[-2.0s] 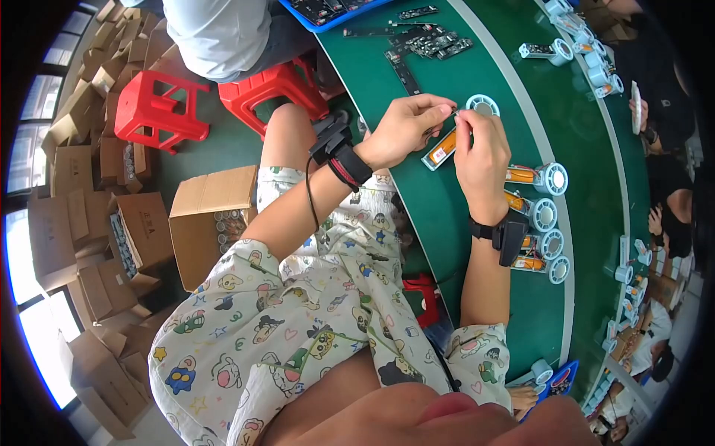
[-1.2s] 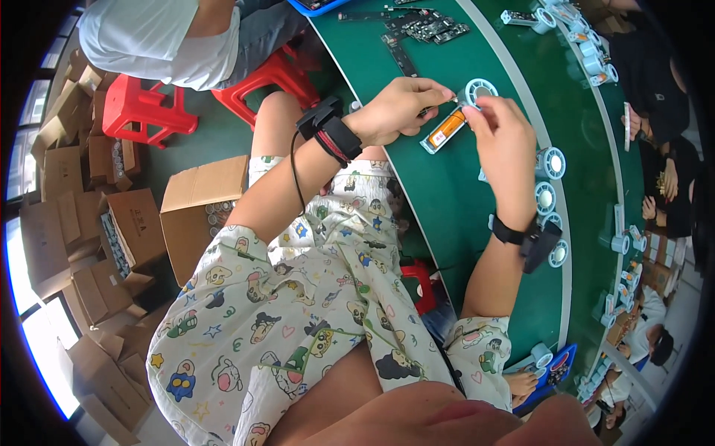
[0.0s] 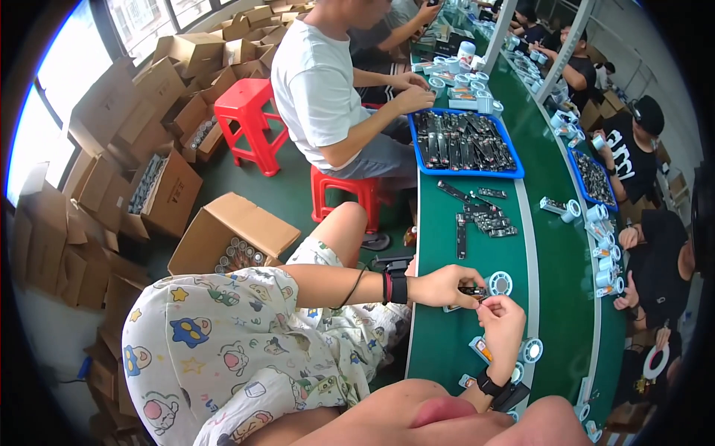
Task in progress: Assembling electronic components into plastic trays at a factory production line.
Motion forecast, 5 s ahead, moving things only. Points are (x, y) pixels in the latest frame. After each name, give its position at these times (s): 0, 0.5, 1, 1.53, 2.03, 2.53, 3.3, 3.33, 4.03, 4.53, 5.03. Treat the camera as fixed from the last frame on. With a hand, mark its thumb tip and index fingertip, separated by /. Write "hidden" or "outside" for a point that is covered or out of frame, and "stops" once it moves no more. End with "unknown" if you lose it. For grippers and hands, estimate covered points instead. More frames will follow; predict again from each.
narrow black circuit board: (470, 290) (474, 277) (478, 277) (477, 281) (477, 293) (475, 283) stops
left hand: (473, 304)/(481, 289) (468, 291)/(481, 281) (478, 291)/(489, 277) (481, 293)/(493, 281) (475, 297)/(491, 285) (480, 291)/(490, 277) (473, 296)/(491, 289) (473, 295)/(491, 288) (472, 293)/(490, 289) (468, 297)/(490, 298) (468, 296)/(488, 298)
right hand: (478, 311)/(483, 305) (499, 304)/(503, 297) (499, 290)/(503, 280) (498, 291)/(504, 277) (497, 296)/(503, 286) (486, 307)/(490, 304) (490, 299)/(496, 294) (489, 298)/(494, 293) (483, 299)/(487, 296) (483, 302)/(493, 305) (481, 303)/(493, 309)

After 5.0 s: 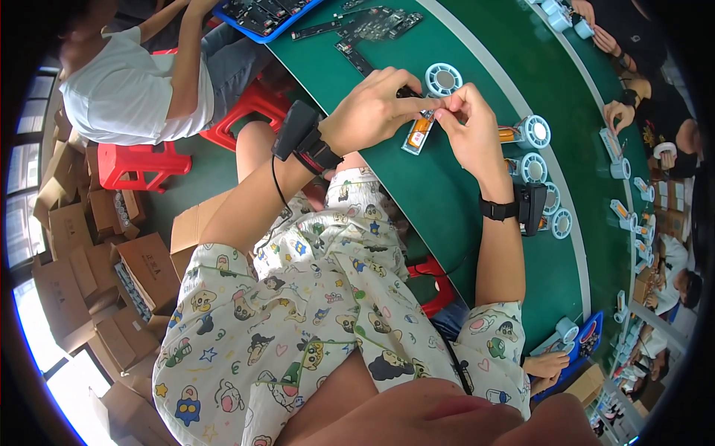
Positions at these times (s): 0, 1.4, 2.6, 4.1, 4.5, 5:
light blue handheld fan housing with orange battery: (431, 108) (430, 107) (430, 106) (432, 110) (421, 100) (477, 55)
narrow black circuit board: (413, 98) (395, 110) (396, 113) (415, 141) (403, 140) (471, 66)
left hand: (415, 116)/(439, 105) (428, 104)/(434, 98) (434, 116)/(433, 117) (434, 115)/(430, 106) (429, 120)/(422, 101) (441, 74)/(456, 56)
right hand: (438, 112)/(455, 111) (440, 108)/(440, 99) (448, 104)/(449, 99) (448, 111)/(450, 106) (441, 104)/(446, 101) (378, 161)/(374, 163)

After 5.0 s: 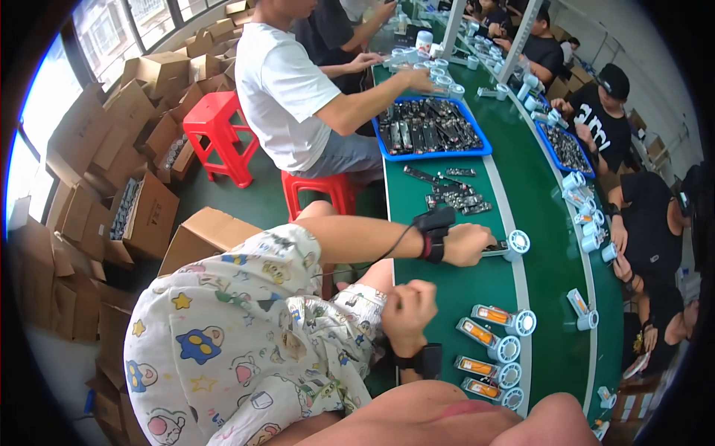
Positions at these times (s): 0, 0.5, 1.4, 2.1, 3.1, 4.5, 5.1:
light blue handheld fan housing with orange battery: (505, 246) (531, 225) (501, 193) stops
narrow black circuit board: (496, 248) (526, 228) hidden (460, 140) stops
left hand: (474, 252)/(491, 243) (510, 240)/(518, 230) (266, 345)/(264, 340) (266, 219)/(267, 212) (452, 268)/(459, 264) (449, 267)/(453, 265) (446, 264)/(450, 263)
right hand: (401, 286)/(399, 284) (383, 283)/(382, 277) (397, 284)/(389, 281) (388, 281)/(383, 280) (383, 287)/(377, 287) (381, 290)/(373, 291) (377, 289)/(372, 291)

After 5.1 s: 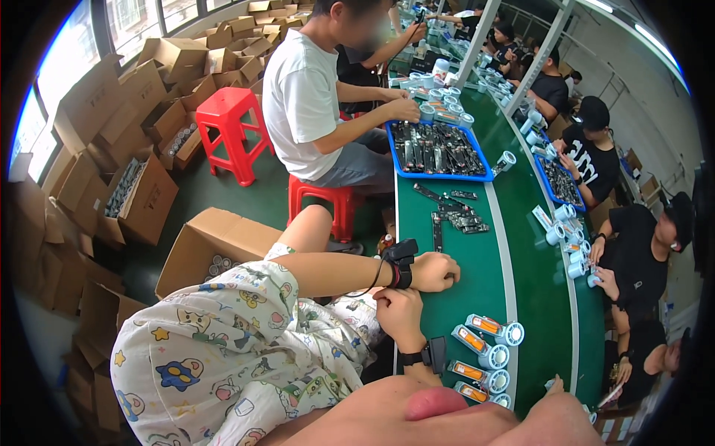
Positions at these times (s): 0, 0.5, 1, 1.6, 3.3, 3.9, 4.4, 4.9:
left hand: (449, 280)/(452, 280) (301, 224)/(302, 217) (244, 300)/(242, 302) (243, 299)/(241, 304) (237, 284)/(237, 294) (148, 182)/(149, 183) (151, 192)/(153, 196) (150, 119)/(153, 119)
right hand: (384, 296)/(378, 298) (388, 299)/(384, 296) (404, 307)/(393, 299) (408, 269)/(410, 252) (307, 186)/(311, 192) (266, 145)/(269, 148) (240, 134)/(246, 138) (226, 113)/(226, 115)

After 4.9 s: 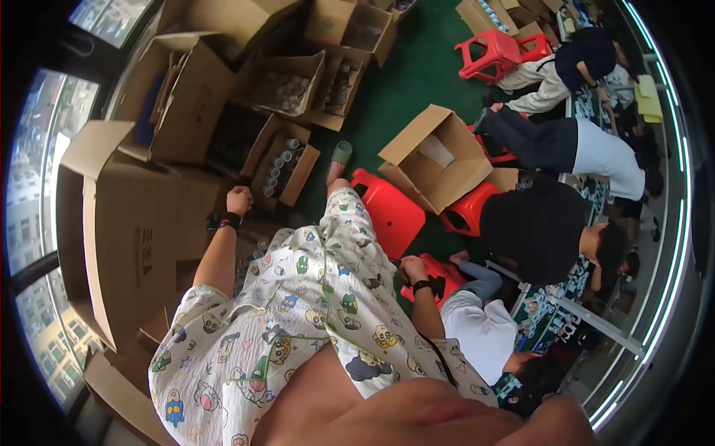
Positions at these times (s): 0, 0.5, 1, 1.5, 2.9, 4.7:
light blue handheld fan housing with orange battery: hidden hidden hidden hidden (566, 52) (541, 0)
left hand: (246, 190)/(250, 189) (328, 117)/(327, 120) (364, 64)/(360, 65) (436, 4)/(434, 6) outside (541, 0)/outside
right hand: (400, 265)/(398, 262) (444, 167)/(444, 164) (451, 151)/(450, 156) (483, 74)/(481, 76) (564, 51)/(566, 53) (572, 70)/(575, 77)

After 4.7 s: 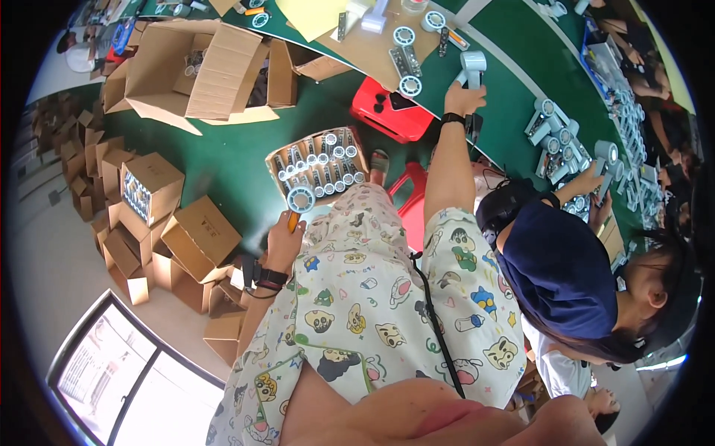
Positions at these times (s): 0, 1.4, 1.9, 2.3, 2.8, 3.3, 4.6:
light blue handheld fan housing with orange battery: (297, 207) (317, 217) (319, 228) (320, 237) (316, 231) (319, 233) (330, 233)
light blue fan housing with dangling circuit board: (466, 70) (472, 69) (474, 65) (480, 64) (470, 70) (482, 79) (468, 67)
left hand: (305, 221)/(295, 212) (318, 233)/(307, 222) (322, 240)/(312, 233) (325, 249)/(314, 244) (321, 246)/(310, 239) (323, 245)/(311, 235) (320, 240)/(320, 235)
right hand: (461, 82)/(478, 82) (456, 77)/(474, 78) (459, 63)/(474, 57) (443, 38)/(455, 28) (452, 83)/(473, 81) (478, 92)/(469, 85) (327, 218)/(327, 215)

